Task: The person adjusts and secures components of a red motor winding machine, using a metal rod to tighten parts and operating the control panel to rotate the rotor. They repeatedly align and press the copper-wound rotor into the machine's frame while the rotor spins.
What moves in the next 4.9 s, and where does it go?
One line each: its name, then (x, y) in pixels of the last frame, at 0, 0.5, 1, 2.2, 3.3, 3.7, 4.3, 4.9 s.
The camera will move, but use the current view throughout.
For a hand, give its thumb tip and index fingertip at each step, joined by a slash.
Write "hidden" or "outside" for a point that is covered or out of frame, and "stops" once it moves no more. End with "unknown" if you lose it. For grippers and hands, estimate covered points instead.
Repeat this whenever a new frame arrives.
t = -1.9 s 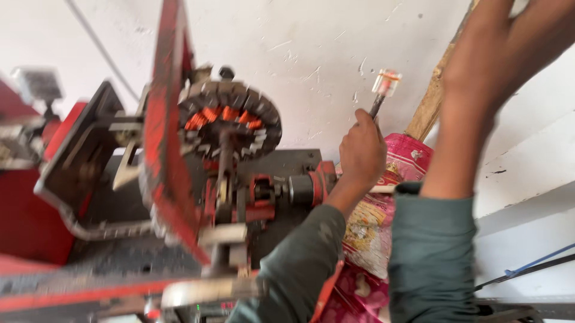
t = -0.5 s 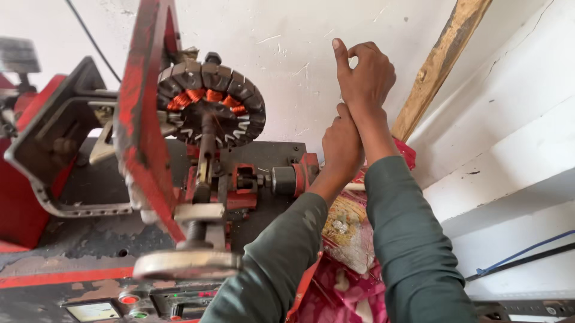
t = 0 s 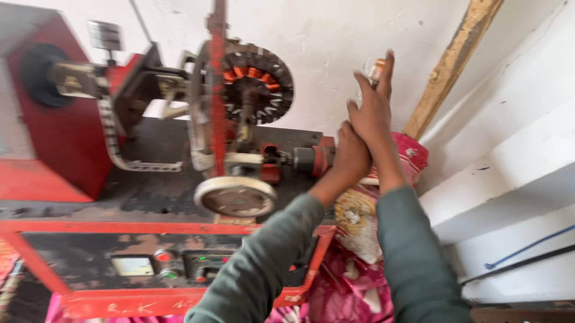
metal lever rod with orange-white knob: (370, 83) (340, 94) stops
bent metal winding arm with counterweight: (111, 148) (111, 148) (111, 148) hidden (152, 34) (151, 78) (151, 78) (147, 83)
left hand: (372, 144)/(367, 125) (312, 227)/(315, 203) (186, 166)/(175, 143) unknown
right hand: (352, 100)/(357, 75) (323, 168)/(331, 154) (326, 168)/(336, 158) (210, 134)/(215, 102) (206, 114)/(194, 78) (228, 153)/(217, 132) (234, 152)/(235, 141) (235, 154)/(238, 147)

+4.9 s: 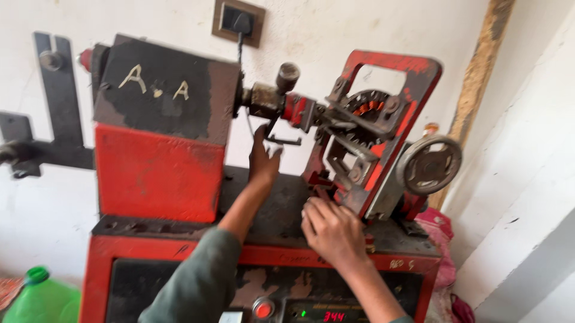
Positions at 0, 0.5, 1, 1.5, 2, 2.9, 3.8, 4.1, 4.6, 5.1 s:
bent metal winding arm with counterweight: (270, 131) (281, 131) (276, 107) stops
left hand: (278, 141)/(257, 120) (285, 145)/(276, 138) (303, 234)/(290, 216) (277, 295)/(273, 253) (267, 319)/(256, 279) outside/(245, 292) outside/(247, 294) outside/(250, 293) (124, 162)/(122, 145) (85, 97)/(73, 97)
right hand: (306, 211)/(308, 205) (306, 210)/(311, 207) (316, 205)/(320, 184) (354, 266)/(411, 249) (359, 277)/(424, 270) (375, 315)/(426, 297) (334, 260)/(358, 236) (298, 268)/(311, 241) (346, 253)/(355, 242) (424, 177)/(445, 165)

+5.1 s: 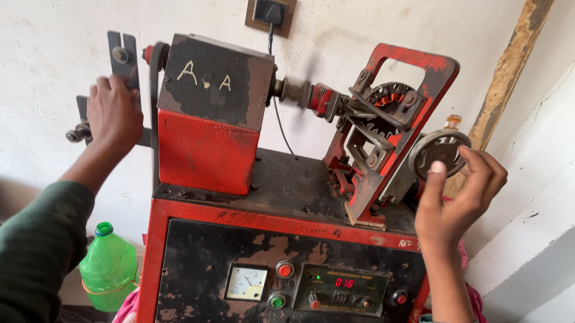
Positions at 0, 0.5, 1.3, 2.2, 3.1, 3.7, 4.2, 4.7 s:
left hand: (138, 84)/(128, 84) (133, 64)/(133, 77) (133, 60)/(137, 68) (128, 64)/(131, 70) (135, 64)/(134, 74) stops
right hand: (439, 168)/(460, 158) (443, 145)/(456, 127) (446, 81)/(461, 56) (435, 83)/(455, 56) stops

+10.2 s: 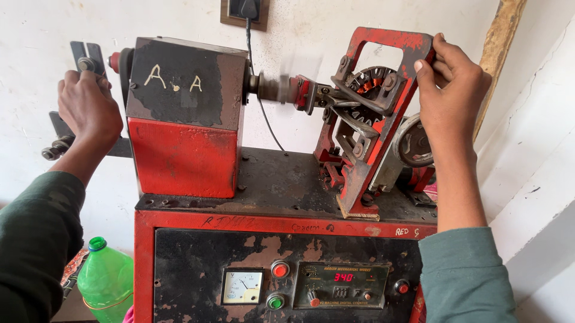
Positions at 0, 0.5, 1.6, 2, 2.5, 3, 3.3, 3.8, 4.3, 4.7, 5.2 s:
bent metal winding arm with counterweight: (283, 92) (283, 92) (283, 92) (283, 92) (287, 92) (278, 138) (280, 112) (284, 118) (314, 94) stops
left hand: (104, 69)/(101, 76) (105, 71)/(99, 74) (322, 117)/(312, 88) (338, 150)/(343, 122) (315, 117)/(289, 93) (331, 55)/(295, 28) (297, 108)/(280, 92) (296, 124)/(291, 122) (338, 131)/(326, 117) (352, 115)/(343, 118) (359, 107)/(360, 111)
right hand: (422, 63)/(436, 35) (422, 63)/(436, 34) (422, 60)/(439, 32) (422, 60)/(438, 32) (424, 60)/(427, 44) (425, 63)/(437, 34) stops

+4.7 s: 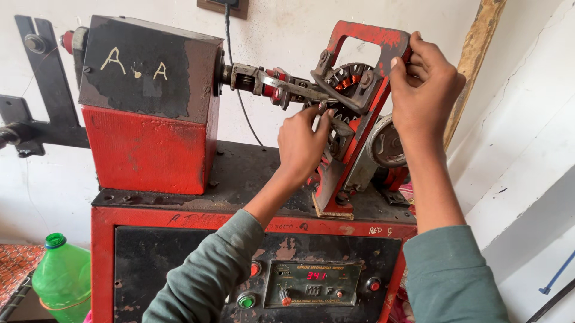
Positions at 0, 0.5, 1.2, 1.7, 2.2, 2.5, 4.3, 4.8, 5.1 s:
metal lever rod with orange-white knob: hidden hidden hidden hidden hidden hidden (394, 148) (389, 142) (410, 125)
left hand: (330, 111)/(322, 114) (338, 104)/(339, 107) (332, 117)/(321, 108) (328, 104)/(324, 123) (311, 99)/(314, 113) (317, 99)/(328, 110) (296, 226)/(294, 210) (410, 145)/(388, 140) (436, 128)/(394, 110)
right hand: (398, 58)/(414, 32) (399, 57)/(415, 32) (398, 58)/(414, 32) (399, 59)/(414, 34) (399, 57)/(412, 34) (397, 57)/(411, 34) (399, 131)/(422, 126) (388, 112)/(389, 118) (409, 106)/(404, 112)

